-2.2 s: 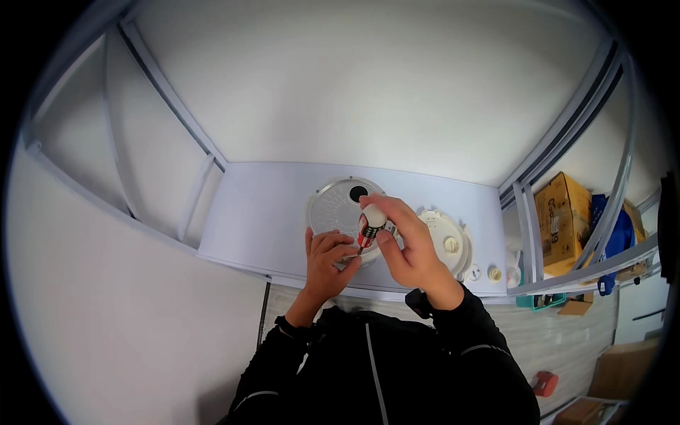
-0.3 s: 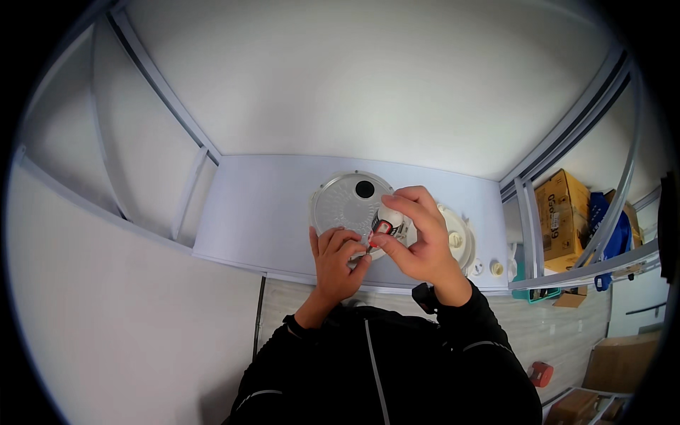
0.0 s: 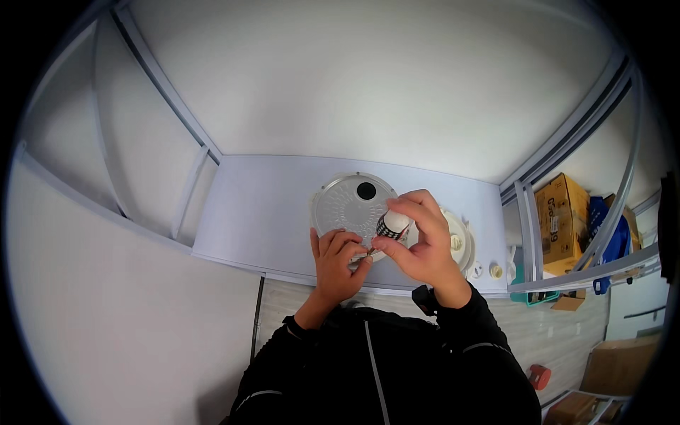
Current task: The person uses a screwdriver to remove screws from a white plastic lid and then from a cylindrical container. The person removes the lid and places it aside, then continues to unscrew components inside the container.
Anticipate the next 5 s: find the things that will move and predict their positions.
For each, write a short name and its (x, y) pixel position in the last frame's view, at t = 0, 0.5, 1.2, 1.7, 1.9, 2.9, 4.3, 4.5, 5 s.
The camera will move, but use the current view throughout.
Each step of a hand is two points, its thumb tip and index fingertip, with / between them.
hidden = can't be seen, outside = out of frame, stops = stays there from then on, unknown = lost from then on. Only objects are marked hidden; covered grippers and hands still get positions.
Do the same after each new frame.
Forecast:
red, black and white screwdriver: (388, 231) (387, 231) (389, 227) (388, 226) (382, 220) (382, 232) (412, 218) (409, 220) (385, 239)
left hand: (367, 258)/(363, 253) (367, 258)/(363, 253) (366, 258)/(362, 254) (366, 257)/(361, 254) (366, 256)/(360, 253) (367, 255)/(362, 253) (364, 263)/(352, 246) (384, 264)/(367, 247) (358, 266)/(354, 259)
right hand: (383, 240)/(385, 197) (379, 246)/(387, 198) (388, 238)/(392, 191) (375, 240)/(382, 187) (372, 233)/(373, 179) (378, 242)/(372, 201) (402, 232)/(426, 181) (398, 232)/(420, 185) (378, 252)/(390, 207)

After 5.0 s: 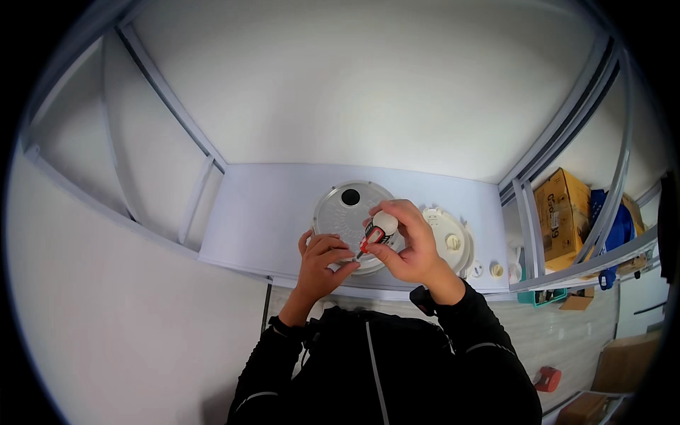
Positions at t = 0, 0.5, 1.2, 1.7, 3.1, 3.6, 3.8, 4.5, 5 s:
red, black and white screwdriver: (375, 234) (371, 236) (371, 233) (369, 239) (352, 241) (354, 236) (356, 238) (349, 237) (348, 242)
right hand: (370, 247)/(377, 203) (365, 251)/(371, 207) (365, 247)/(366, 198) (367, 246)/(363, 216) (345, 251)/(339, 219) (351, 245)/(346, 208) (351, 246)/(349, 207) (349, 241)/(348, 209) (345, 246)/(349, 211)

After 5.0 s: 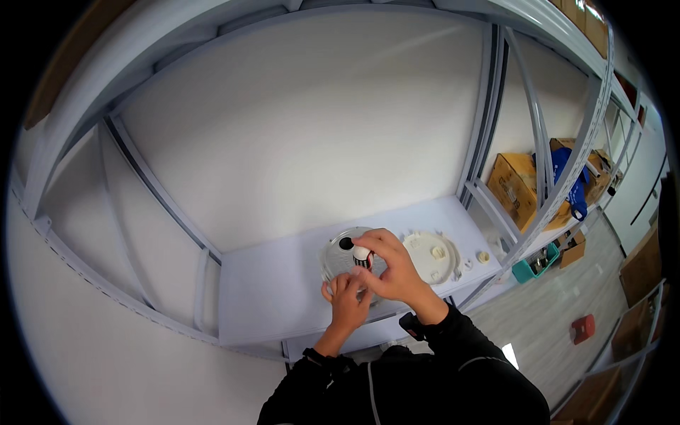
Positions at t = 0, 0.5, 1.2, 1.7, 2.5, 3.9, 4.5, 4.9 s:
red, black and white screwdriver: (362, 261) (369, 256) (367, 262) (368, 268) (388, 255) (396, 249) (385, 257) (375, 266)
left hand: (372, 289)/(364, 285) (372, 292)/(365, 284) (370, 292)/(364, 289) (371, 289)/(365, 286) (367, 292)/(362, 280) (348, 297)/(340, 286) (377, 298)/(365, 293) (369, 299)/(365, 293)
right hand: (361, 267)/(356, 239) (366, 263)/(361, 232) (363, 272)/(360, 238) (367, 278)/(359, 250) (382, 264)/(389, 232) (389, 257)/(403, 224) (379, 265)/(389, 230) (369, 274)/(374, 242)

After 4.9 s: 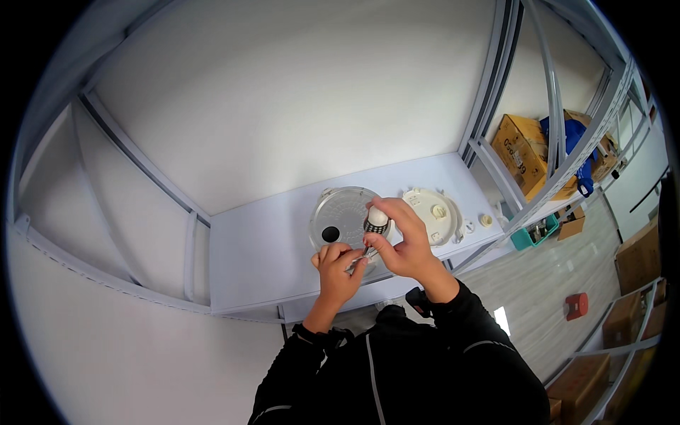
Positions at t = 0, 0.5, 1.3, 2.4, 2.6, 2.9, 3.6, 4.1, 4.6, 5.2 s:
right hand: (366, 236)/(373, 199) (362, 245)/(372, 209) (371, 240)/(367, 207) (370, 237)/(365, 207) (362, 238)/(363, 203) (365, 227)/(360, 194) (362, 226)/(357, 192) (360, 231)/(355, 198) stops

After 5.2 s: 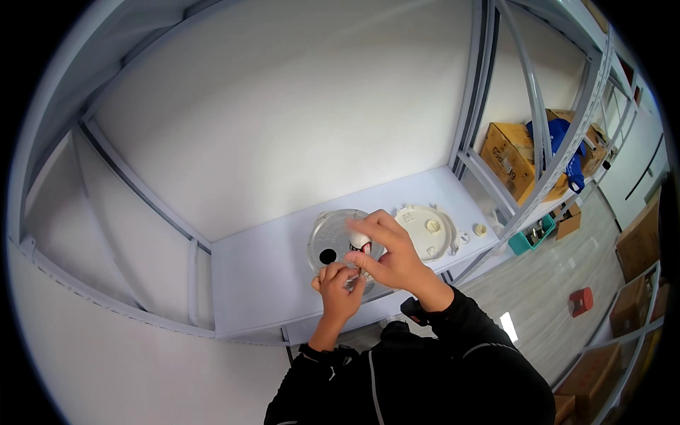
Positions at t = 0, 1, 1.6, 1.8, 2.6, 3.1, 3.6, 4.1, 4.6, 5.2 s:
red, black and white screwdriver: (360, 248) (375, 237) (383, 234) (382, 236) (383, 237) (373, 251) (372, 252) (367, 255) stops
left hand: (363, 279)/(357, 276) (361, 273)/(357, 268) (356, 281)/(343, 262) (344, 281)/(334, 263) (378, 278)/(362, 276) (363, 283)/(359, 277) stops
right hand: (357, 254)/(349, 223) (366, 245)/(372, 214) (375, 242)/(383, 211) (374, 242)/(383, 211) (379, 241)/(387, 210) (368, 257)/(370, 227) (367, 260)/(371, 230) (368, 261)/(361, 234) stops

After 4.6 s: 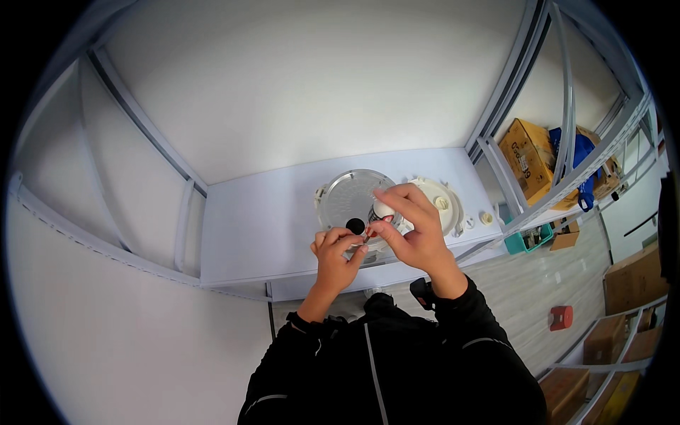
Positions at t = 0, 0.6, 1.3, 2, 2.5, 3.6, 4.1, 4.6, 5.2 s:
right hand: (377, 226)/(376, 193) (377, 221)/(377, 193) (380, 219)/(377, 193) (382, 221)/(378, 192) (376, 226)/(374, 191) (375, 222)/(377, 185) (373, 223)/(376, 184) (368, 226)/(379, 174) (368, 225)/(376, 175)

